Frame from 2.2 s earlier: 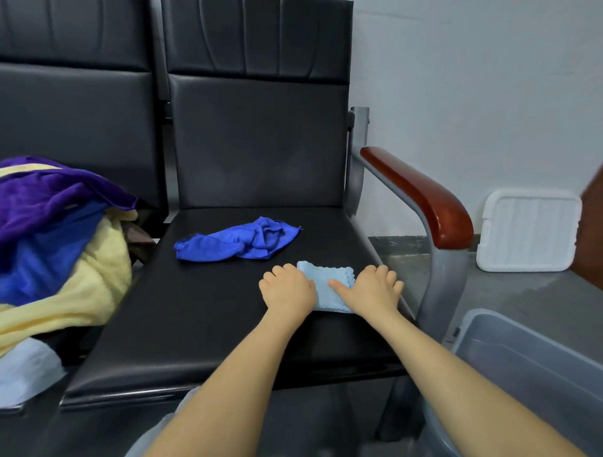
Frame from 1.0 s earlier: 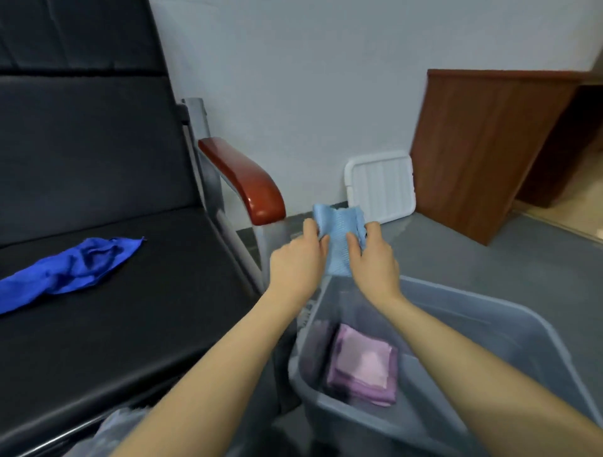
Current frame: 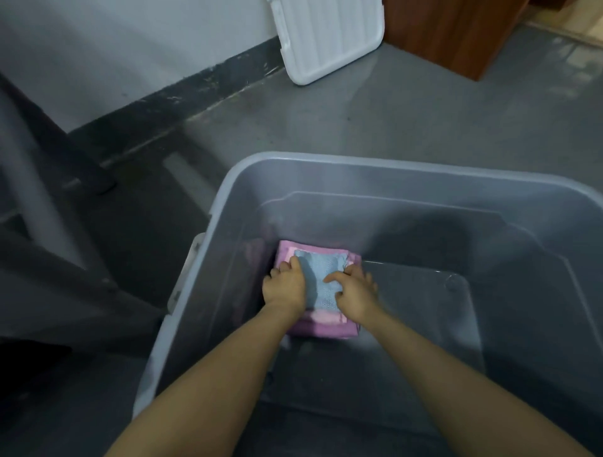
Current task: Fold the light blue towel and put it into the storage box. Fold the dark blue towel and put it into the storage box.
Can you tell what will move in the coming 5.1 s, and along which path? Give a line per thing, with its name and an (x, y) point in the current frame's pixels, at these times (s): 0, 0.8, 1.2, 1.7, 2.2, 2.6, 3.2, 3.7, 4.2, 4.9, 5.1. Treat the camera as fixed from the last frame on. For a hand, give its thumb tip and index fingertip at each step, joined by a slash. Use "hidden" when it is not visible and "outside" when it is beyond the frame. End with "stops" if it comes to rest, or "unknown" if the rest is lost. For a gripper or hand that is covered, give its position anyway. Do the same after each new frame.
left hand: (292, 276)/(289, 256) (200, 190)/(198, 181) unknown
right hand: (343, 293)/(325, 277) (310, 196)/(285, 194) unknown

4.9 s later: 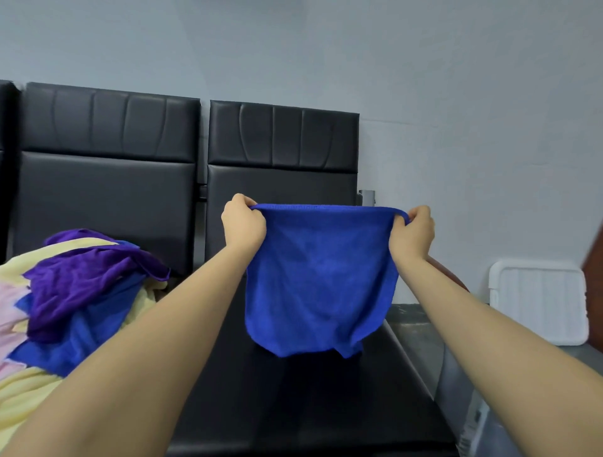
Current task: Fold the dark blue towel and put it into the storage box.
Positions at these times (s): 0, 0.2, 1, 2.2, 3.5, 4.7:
dark blue towel: (322, 278) (325, 252) (317, 350) (306, 360) (337, 376) (331, 361)
left hand: (246, 212)/(254, 207) (256, 192)/(262, 189) (249, 297)/(240, 300) (239, 352)/(220, 341) (354, 333)/(349, 333) (291, 347)/(292, 331)
right hand: (406, 217)/(406, 218) (406, 201)/(406, 203) (385, 300)/(381, 301) (315, 341)/(312, 327) (364, 338)/(363, 354) (348, 340)/(375, 346)

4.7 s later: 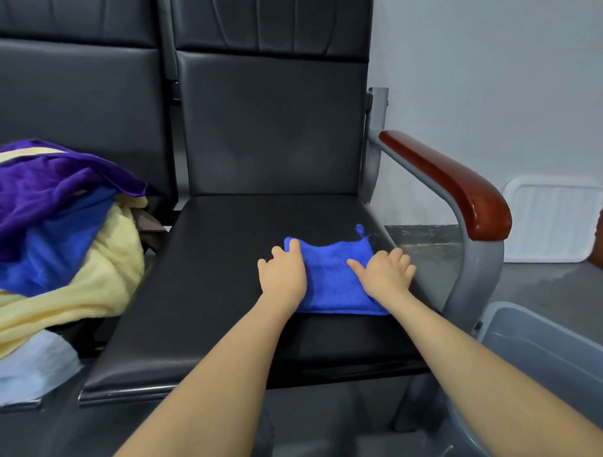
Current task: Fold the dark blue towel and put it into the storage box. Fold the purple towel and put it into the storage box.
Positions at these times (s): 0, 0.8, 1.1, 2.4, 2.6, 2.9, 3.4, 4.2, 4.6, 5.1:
dark blue towel: (332, 278) (404, 245) (522, 282) (503, 425) (499, 426) (489, 416) (489, 416) (489, 416) hidden hidden
purple towel: (55, 185) (55, 185) (55, 185) (55, 185) (55, 185) (55, 185) (55, 185) (55, 185) (55, 185) (33, 177)
left hand: (287, 263)/(288, 247) (345, 249)/(355, 218) (468, 277)/(481, 253) (494, 405)/(495, 387) (490, 416)/(487, 392) (500, 410)/(490, 390) (573, 365)/(559, 353) (323, 202)/(320, 205) (123, 208)/(122, 207) (23, 196)/(29, 198)
right hand: (352, 256)/(380, 262) (451, 219)/(464, 226) outside (542, 444)/(535, 424) (531, 439)/(537, 416) (548, 439)/(545, 424) outside/(602, 387) (369, 228)/(361, 232) (189, 209)/(182, 211) (77, 206)/(67, 174)

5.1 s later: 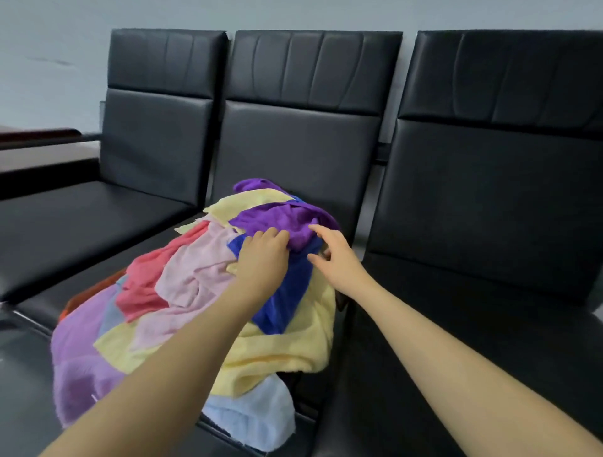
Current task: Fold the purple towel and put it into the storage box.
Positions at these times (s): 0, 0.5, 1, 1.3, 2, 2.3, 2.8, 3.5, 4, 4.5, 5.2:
purple towel: (285, 223) (382, 276) (511, 352) (549, 377) (579, 393) (592, 388) outside outside outside outside outside
left hand: (281, 240)/(280, 241) (362, 264)/(365, 265) (487, 302)/(489, 299) (542, 330)/(535, 328) (557, 380)/(569, 374) (546, 356)/(567, 348) (559, 311)/(559, 303) (561, 224)/(560, 216) (555, 186)/(545, 178) (538, 171)/(541, 162) (500, 309)/(475, 304)
right hand: (308, 254)/(307, 224) (399, 262)/(393, 264) (565, 340)/(570, 343) outside outside outside outside outside outside outside outside

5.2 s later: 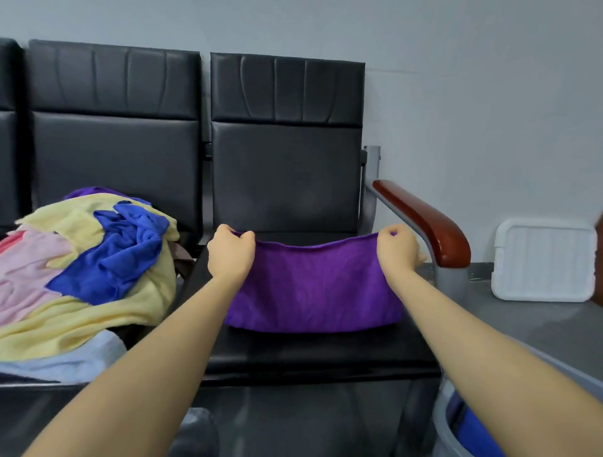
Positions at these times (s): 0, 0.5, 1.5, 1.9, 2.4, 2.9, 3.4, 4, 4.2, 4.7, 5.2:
purple towel: (316, 287) (308, 308) (301, 304) (299, 306) (335, 308) (333, 305) (338, 296) (450, 270) (532, 292) outside outside
left hand: (244, 231)/(237, 234) (244, 277)/(243, 275) (242, 295)/(236, 289) (256, 251)/(253, 240) (336, 263)/(333, 253) (304, 292)/(290, 279) (308, 275)/(301, 267) (418, 240)/(402, 236) (497, 255)/(478, 243) (596, 371)/(574, 364) outside
right hand: (391, 233)/(382, 234) (370, 273)/(370, 276) (302, 299)/(301, 281) (278, 298)/(286, 280) (358, 281)/(355, 286) (341, 290)/(373, 290) (351, 278)/(360, 282) (475, 255)/(482, 258) (560, 279)/(564, 289) outside outside

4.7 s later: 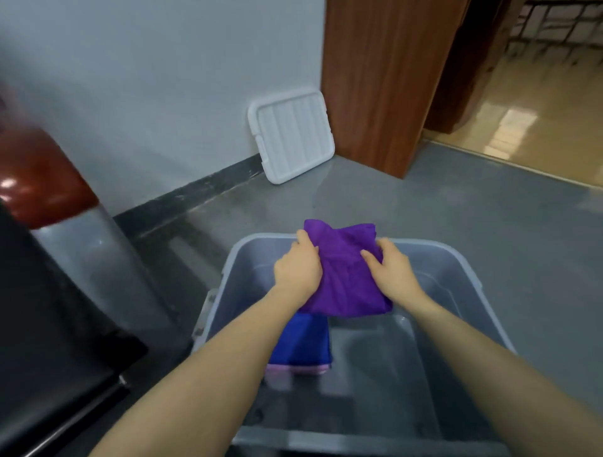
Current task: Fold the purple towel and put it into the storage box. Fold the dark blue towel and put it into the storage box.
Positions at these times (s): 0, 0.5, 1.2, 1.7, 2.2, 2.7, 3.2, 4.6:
purple towel: (344, 270) (366, 326) (370, 342) (369, 347) (369, 347) hidden hidden hidden
left hand: (315, 242)/(302, 242) (341, 311)/(334, 307) (360, 353)/(355, 323) (353, 317)/(349, 312) (270, 244)/(272, 241) outside unknown
right hand: (362, 249)/(368, 252) (384, 315)/(385, 315) (387, 350)/(384, 319) (376, 311)/(380, 316) (313, 238)/(313, 253) outside unknown

